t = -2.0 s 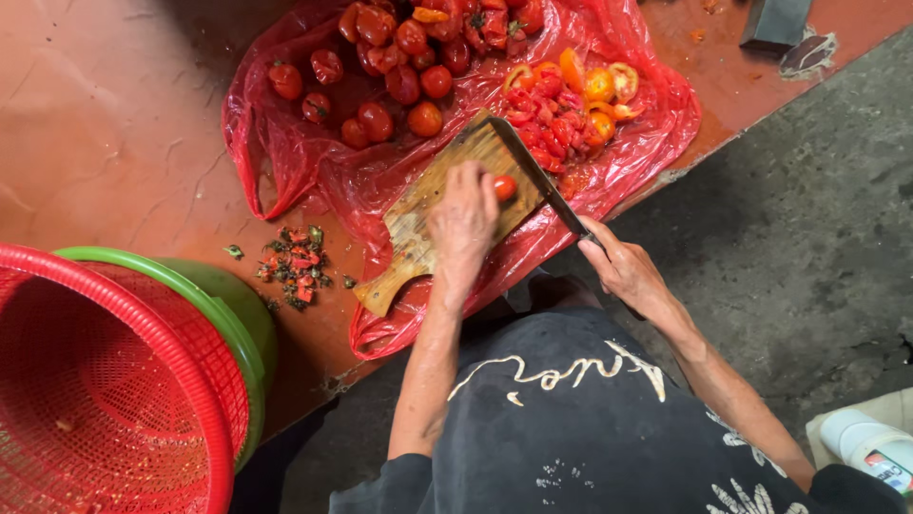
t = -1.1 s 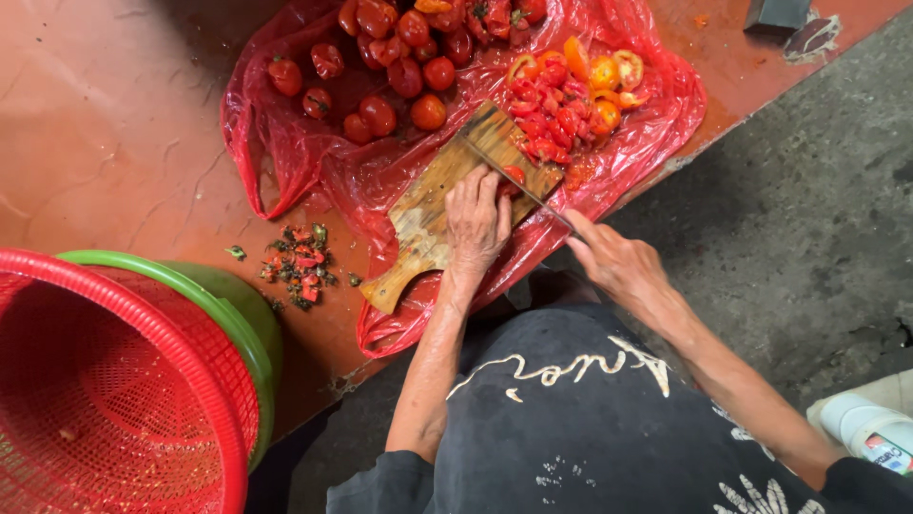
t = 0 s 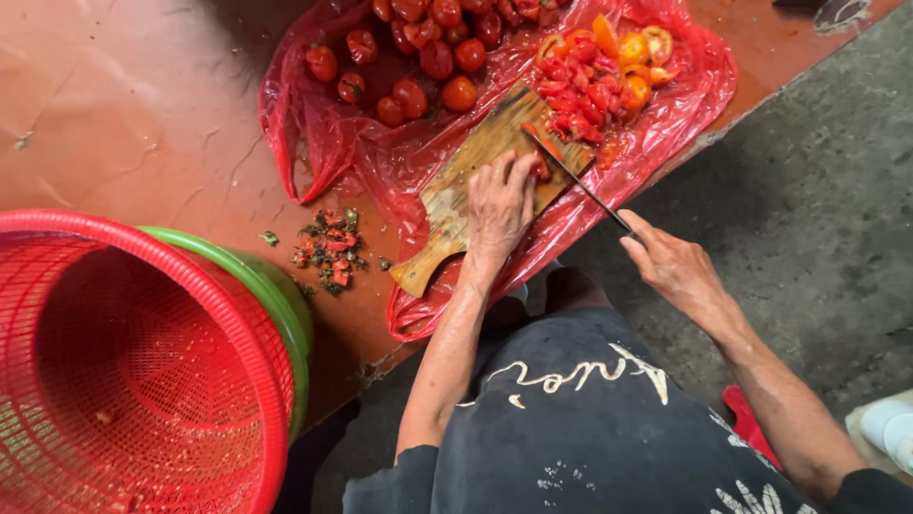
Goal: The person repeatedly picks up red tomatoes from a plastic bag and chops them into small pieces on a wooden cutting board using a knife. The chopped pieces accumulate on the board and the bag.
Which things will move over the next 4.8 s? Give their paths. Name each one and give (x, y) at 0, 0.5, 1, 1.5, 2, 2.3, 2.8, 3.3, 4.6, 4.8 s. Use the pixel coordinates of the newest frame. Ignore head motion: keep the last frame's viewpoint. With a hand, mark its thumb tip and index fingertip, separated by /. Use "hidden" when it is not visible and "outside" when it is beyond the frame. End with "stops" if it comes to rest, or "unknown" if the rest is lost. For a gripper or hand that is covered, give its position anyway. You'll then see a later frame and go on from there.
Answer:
kitchen knife: (585, 188) (593, 192) (570, 199) (584, 195) (571, 199) (593, 168) (581, 145) (583, 148) (581, 182) (554, 167)
red tomato: (538, 166) (535, 170) (533, 168) (531, 163) (525, 161) (521, 143) hidden hidden hidden hidden
orange-red tomato: (458, 94) (458, 94) (458, 94) (458, 94) (458, 94) (458, 94) (449, 91) (537, 157) (529, 160) (533, 163)
left hand: (530, 181)/(529, 158) (527, 180)/(524, 158) (531, 175)/(525, 157) (530, 173)/(521, 152) (526, 169)/(520, 156) (527, 149)/(516, 134) (454, 107)/(435, 73) (518, 180)/(541, 138) (519, 183)/(525, 160) (521, 183)/(524, 160)
right hand: (623, 244)/(621, 209) (624, 244)/(624, 207) (601, 255)/(599, 219) (628, 259)/(626, 221) (612, 252)/(605, 217) (644, 231)/(638, 194) (628, 203)/(622, 168) (628, 211)/(623, 176) (626, 228)/(618, 188) (608, 217)/(600, 179)

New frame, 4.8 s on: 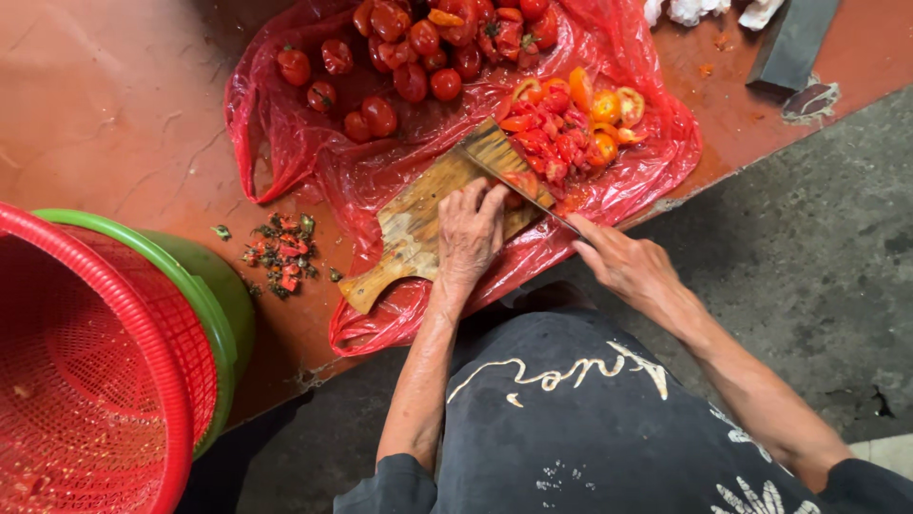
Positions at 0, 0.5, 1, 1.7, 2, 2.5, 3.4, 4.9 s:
kitchen knife: (531, 198) (563, 226) (536, 211) (516, 193) (570, 203) (502, 200) (509, 220) (560, 189)
orange-red tomato: (512, 193) (502, 194) (501, 201) (504, 197) (499, 198) (488, 208) hidden hidden
oval red tomato: (378, 116) (378, 116) (378, 116) (378, 116) (378, 116) (378, 116) (378, 116) (529, 196)
left hand: (499, 210)/(504, 188) (495, 211)/(495, 189) (494, 205)/(489, 186) (504, 202)/(500, 188) (495, 206)/(492, 193) (493, 209)/(486, 197) (483, 215)/(476, 206) (510, 213)/(527, 167)
right hand: (577, 251)/(573, 214) (605, 276)/(599, 235) (590, 264)/(581, 226) (560, 246)/(554, 214) (616, 265)/(613, 228) (549, 251)/(543, 217) (561, 272)/(553, 238) (595, 248)/(596, 214)

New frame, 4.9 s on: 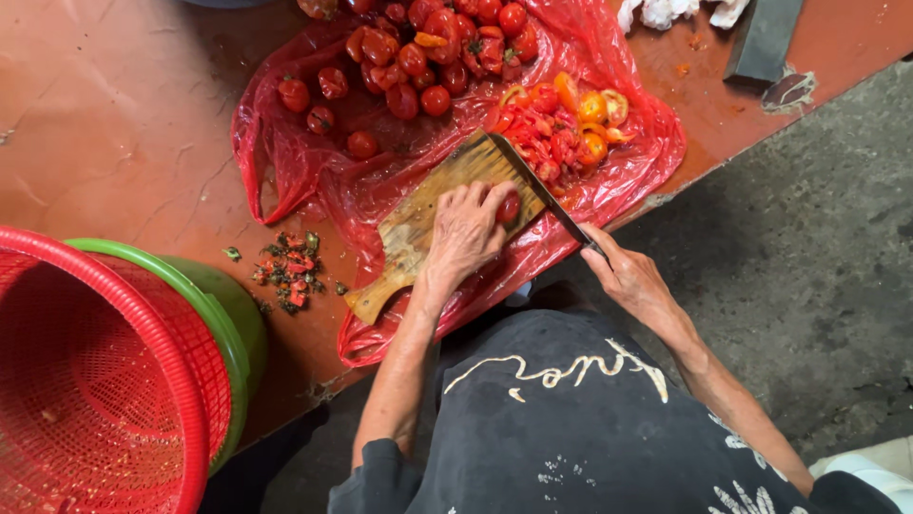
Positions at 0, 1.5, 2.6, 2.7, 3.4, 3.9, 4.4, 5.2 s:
kitchen knife: (548, 198) (551, 231) (520, 201) (541, 220) (528, 215) (538, 234) (527, 224) (495, 209)
oval red tomato: (508, 208) (497, 196) (502, 205) (496, 207) (491, 204) (483, 206) (483, 215) (483, 217)
left hand: (498, 224)/(511, 179) (499, 210)/(485, 184) (508, 213)/(499, 195) (505, 212)/(495, 195) (501, 208)/(490, 194) (492, 220)/(477, 199) stops
right hand: (586, 255)/(585, 221) (588, 280)/(584, 240) (565, 256)/(560, 221) (592, 272)/(585, 235) (574, 268)/(568, 233) (591, 291)/(585, 254) (579, 273)/(568, 239) (545, 252)/(537, 222)

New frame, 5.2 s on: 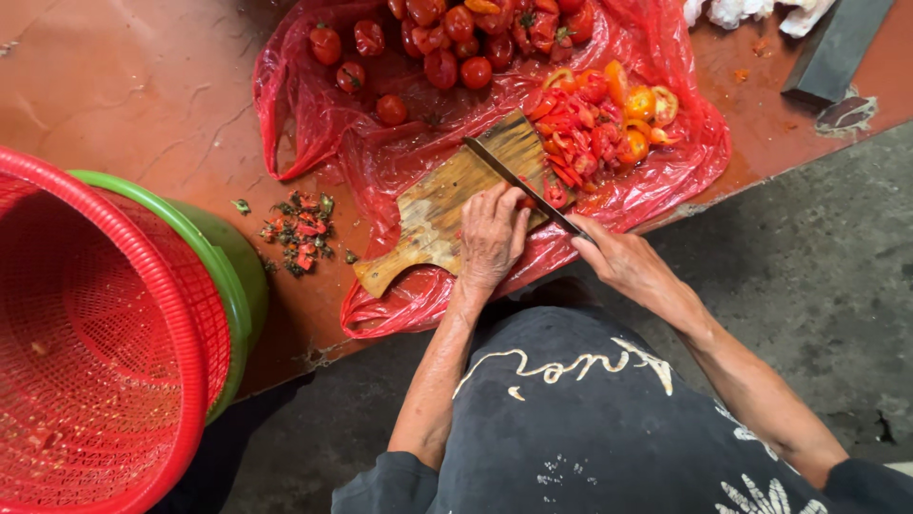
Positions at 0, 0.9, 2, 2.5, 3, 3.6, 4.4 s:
kitchen knife: (531, 194) (547, 206) (580, 186) (564, 190) (553, 202) (583, 225) (563, 204)
small red tomato: (391, 109) (391, 109) (407, 112) (525, 182) (534, 184) (530, 185) (529, 190)
left hand: (526, 211)/(519, 188) (520, 205)/(511, 188) (410, 122)/(390, 100) (535, 203)/(514, 172) (531, 201)/(522, 176) stops
right hand: (577, 245)/(572, 214) (593, 266)/(591, 228) (616, 249)/(618, 213) (602, 257)/(604, 220) (587, 260)/(591, 224) (623, 291)/(626, 252) (601, 270)/(600, 234)

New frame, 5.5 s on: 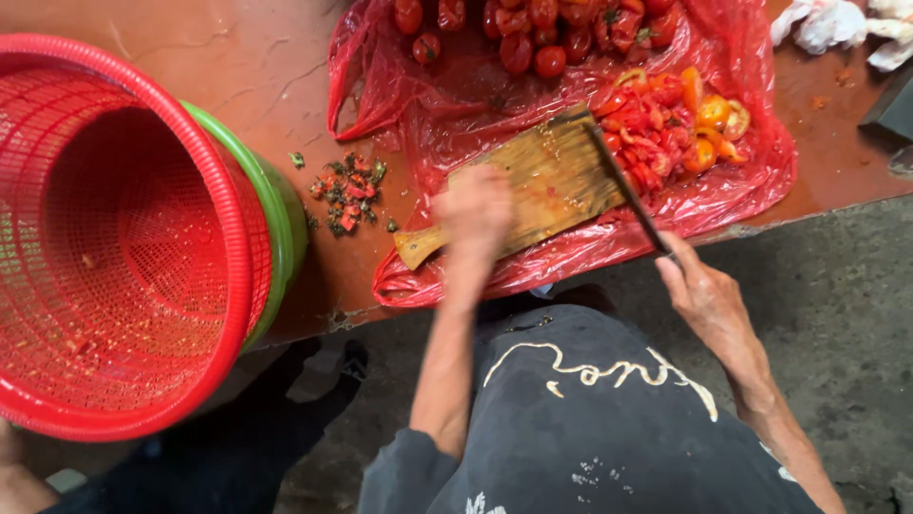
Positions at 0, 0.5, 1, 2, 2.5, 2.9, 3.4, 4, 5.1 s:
kitchen knife: (631, 197) (649, 192) (601, 195) (607, 220) (590, 192) (605, 192) (593, 211) (571, 205) (624, 179)
red tomato with dark stem: (427, 49) (427, 49) (446, 48) (564, 181) (569, 186) (547, 198) (540, 198) (538, 195) (566, 167)
left hand: (496, 179)/(493, 174) (414, 98)/(400, 83) (449, 64)/(435, 31) (568, 195)/(559, 174) (570, 198)/(568, 176) (536, 192)/(539, 158) (436, 145)/(437, 125) (538, 203)/(535, 184) (575, 167)/(568, 144)
right hand: (659, 268)/(662, 233) (676, 259)/(681, 229) (634, 259)/(638, 226) (631, 277)/(642, 237) (624, 255)/(631, 219) (631, 250)/(636, 214) (632, 272)/(632, 239) (609, 265)/(608, 229) (650, 253)/(658, 214)

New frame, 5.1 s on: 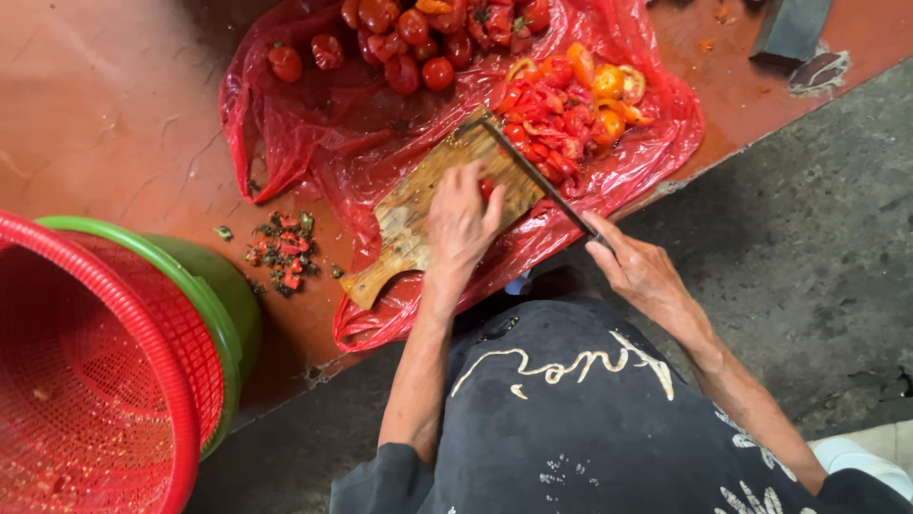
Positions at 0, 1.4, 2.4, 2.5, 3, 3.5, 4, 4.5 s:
kitchen knife: (546, 186) (540, 223) (524, 206) (549, 199) (544, 191) (550, 208) (579, 208) (548, 222)
left hand: (496, 187)/(482, 167) (482, 197)/(473, 179) (473, 205)/(472, 194) (473, 204)/(472, 195) (489, 191)/(487, 187) (351, 173)/(339, 167) (275, 147)/(268, 143) (349, 81)/(325, 53)
right hand: (591, 250)/(588, 211) (593, 274)/(587, 236) (569, 255)/(563, 218) (574, 250)/(571, 214) (565, 239)/(567, 207) (570, 260)/(570, 228) (601, 272)/(602, 241) (580, 285)/(583, 253)

